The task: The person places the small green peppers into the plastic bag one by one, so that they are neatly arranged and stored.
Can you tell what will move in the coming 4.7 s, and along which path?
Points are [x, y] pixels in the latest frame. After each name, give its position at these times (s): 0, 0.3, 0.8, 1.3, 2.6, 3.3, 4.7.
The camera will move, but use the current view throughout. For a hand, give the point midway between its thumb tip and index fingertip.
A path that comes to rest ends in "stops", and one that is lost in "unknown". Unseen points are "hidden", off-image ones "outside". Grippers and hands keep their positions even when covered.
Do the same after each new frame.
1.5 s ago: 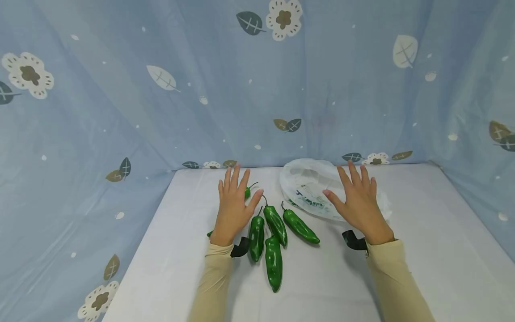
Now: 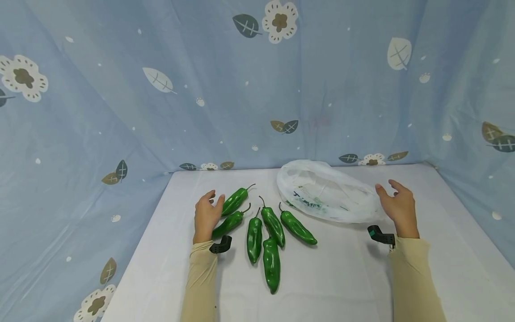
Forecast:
small green pepper: [235, 201] [235, 201] [235, 200] [236, 200] [234, 195] [245, 193] [281, 189]
left hand: [216, 194] [218, 198] [224, 202] [226, 206] [226, 200] [238, 197] [278, 192]
right hand: [389, 183] [386, 189] [380, 194] [376, 196] stops

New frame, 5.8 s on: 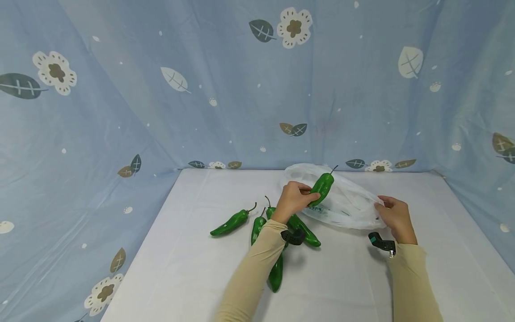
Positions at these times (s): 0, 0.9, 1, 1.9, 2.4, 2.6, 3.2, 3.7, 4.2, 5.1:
small green pepper: [320, 190] [339, 196] [340, 197] [348, 204] [348, 207] [348, 209] stops
left hand: [316, 194] [335, 201] [336, 202] [344, 210] [345, 213] [345, 214] [346, 216] [345, 217] [344, 214] [314, 189]

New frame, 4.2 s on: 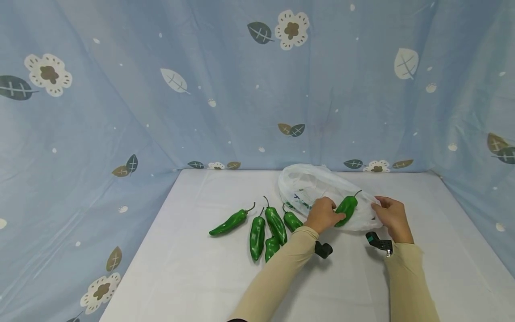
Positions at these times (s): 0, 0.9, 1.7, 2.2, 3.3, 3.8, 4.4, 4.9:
left hand: [342, 214] [312, 189] [258, 184] [231, 190] [217, 211] [219, 219] [220, 226] [221, 228]

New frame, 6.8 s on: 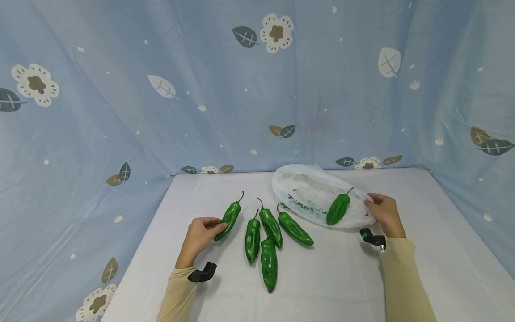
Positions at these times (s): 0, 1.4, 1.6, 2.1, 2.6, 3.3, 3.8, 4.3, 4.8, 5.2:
small green pepper: [229, 220] [252, 200] [257, 198] [264, 194] [266, 193] [277, 189] [284, 188] [292, 186] [300, 186] [305, 186]
left hand: [221, 225] [246, 204] [250, 202] [257, 199] [260, 198] [270, 193] [278, 192] [286, 191] [295, 191] [299, 191]

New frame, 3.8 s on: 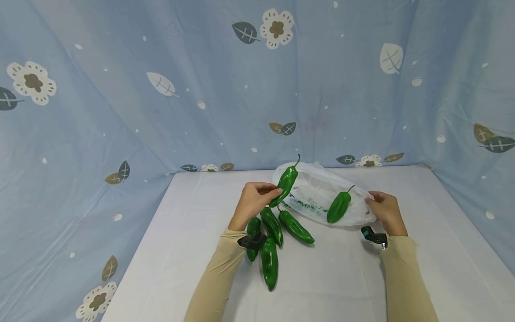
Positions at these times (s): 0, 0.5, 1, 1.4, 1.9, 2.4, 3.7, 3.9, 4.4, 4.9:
small green pepper: [285, 186] [292, 184] [301, 184] [305, 184] [309, 184] [312, 185] [317, 193] [318, 195] [320, 198] [321, 199]
left hand: [279, 190] [286, 189] [295, 189] [300, 189] [303, 189] [307, 190] [313, 197] [313, 199] [315, 202] [316, 203]

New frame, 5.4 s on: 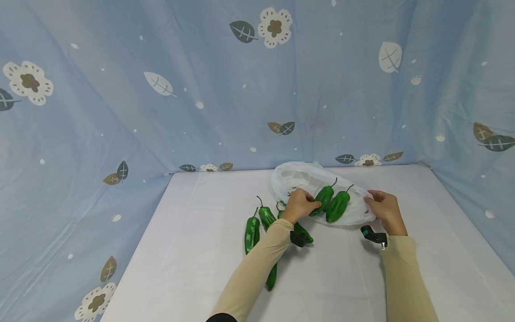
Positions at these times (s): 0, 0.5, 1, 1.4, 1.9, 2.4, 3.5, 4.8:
left hand: [318, 205] [320, 206] [321, 207] [322, 208] [322, 208] [315, 198] [296, 192] [266, 192]

